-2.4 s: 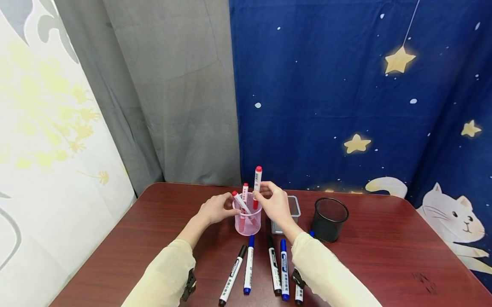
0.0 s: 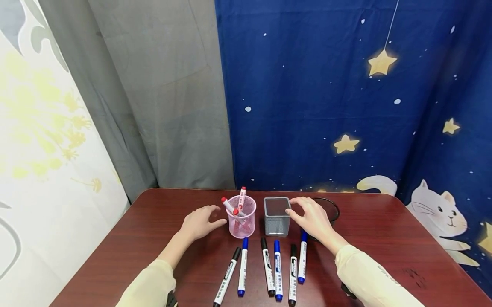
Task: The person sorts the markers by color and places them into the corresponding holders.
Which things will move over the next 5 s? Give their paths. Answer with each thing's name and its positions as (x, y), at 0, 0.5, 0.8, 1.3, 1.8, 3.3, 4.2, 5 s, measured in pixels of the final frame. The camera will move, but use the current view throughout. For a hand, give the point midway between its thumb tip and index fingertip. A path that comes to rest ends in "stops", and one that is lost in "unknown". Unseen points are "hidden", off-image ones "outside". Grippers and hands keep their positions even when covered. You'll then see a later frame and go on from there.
blue-capped white marker: (243, 267) (243, 267) (243, 267) (243, 267) (244, 267) (248, 271) (250, 268) (258, 252)
left hand: (218, 216) (227, 233) (239, 257) (240, 280) (240, 280) (250, 281) (252, 271) (257, 249)

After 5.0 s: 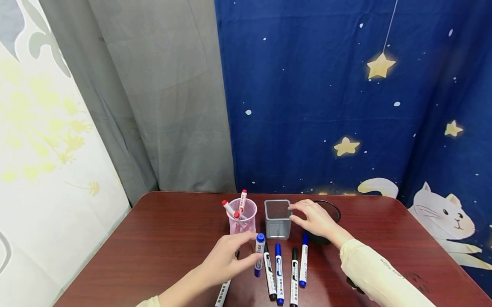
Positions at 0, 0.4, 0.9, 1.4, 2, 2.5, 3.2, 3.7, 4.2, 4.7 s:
blue-capped white marker: (259, 255) (261, 233) (264, 216) (265, 204) (271, 194) (273, 193) (281, 212) stops
left hand: (258, 251) (260, 230) (264, 209) (264, 197) (268, 186) (271, 184) (269, 207) (275, 259) (279, 281) (276, 287)

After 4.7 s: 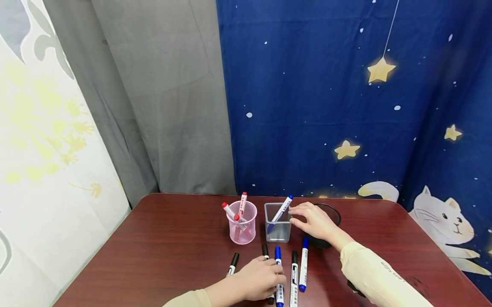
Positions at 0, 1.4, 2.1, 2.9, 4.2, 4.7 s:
blue-capped white marker: (279, 277) (277, 279) (285, 280) (280, 260) (270, 215) (272, 201)
left hand: (275, 289) (276, 289) (282, 282) (280, 261) (270, 211) (271, 196)

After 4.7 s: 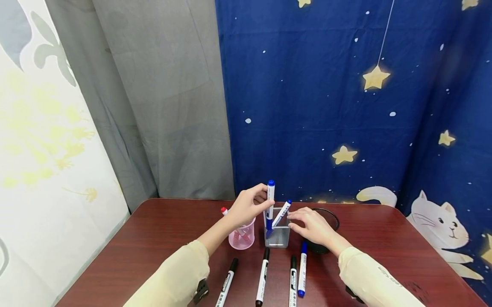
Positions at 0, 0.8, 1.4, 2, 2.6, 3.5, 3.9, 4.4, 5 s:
blue-capped white marker: (270, 205) (269, 216) (270, 222) stops
blue-capped white marker: (303, 269) (303, 269) (303, 269) (303, 269) (303, 269) (303, 268) (300, 268) (296, 272) (296, 281)
black-capped white marker: (293, 286) (293, 286) (293, 286) (293, 286) (293, 286) (292, 260) (292, 260) (287, 262) (283, 263)
left hand: (269, 199) (265, 203) (270, 224) (279, 276) (296, 293) (298, 293) (293, 291) (295, 300) (298, 303)

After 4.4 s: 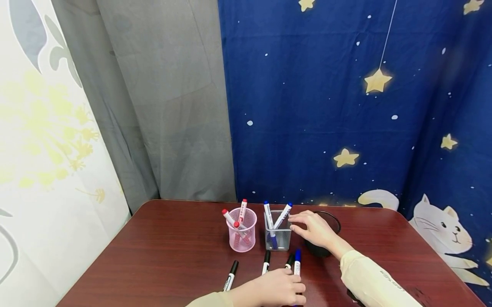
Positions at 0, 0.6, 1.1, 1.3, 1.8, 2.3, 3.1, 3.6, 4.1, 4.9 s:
blue-capped white marker: (297, 275) (297, 284) (298, 293) (295, 289) (294, 262) (289, 237) (276, 208) (275, 204) (273, 227) (273, 227)
black-capped white marker: (288, 265) (284, 266) (279, 279) stops
left hand: (296, 303) (298, 306) (299, 292) (299, 283) (293, 252) (286, 223) (273, 193) (272, 190) (270, 194) (266, 197)

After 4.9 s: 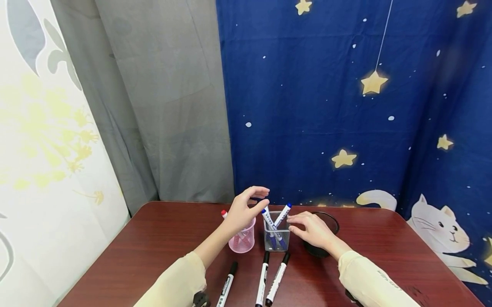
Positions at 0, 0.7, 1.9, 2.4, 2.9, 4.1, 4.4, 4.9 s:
black-capped white marker: (225, 290) (225, 290) (225, 290) (227, 290) (227, 291) (229, 293) (240, 297) (256, 283)
left hand: (264, 197) (268, 260) (226, 299) (226, 305) (222, 306) outside (236, 297) (255, 286)

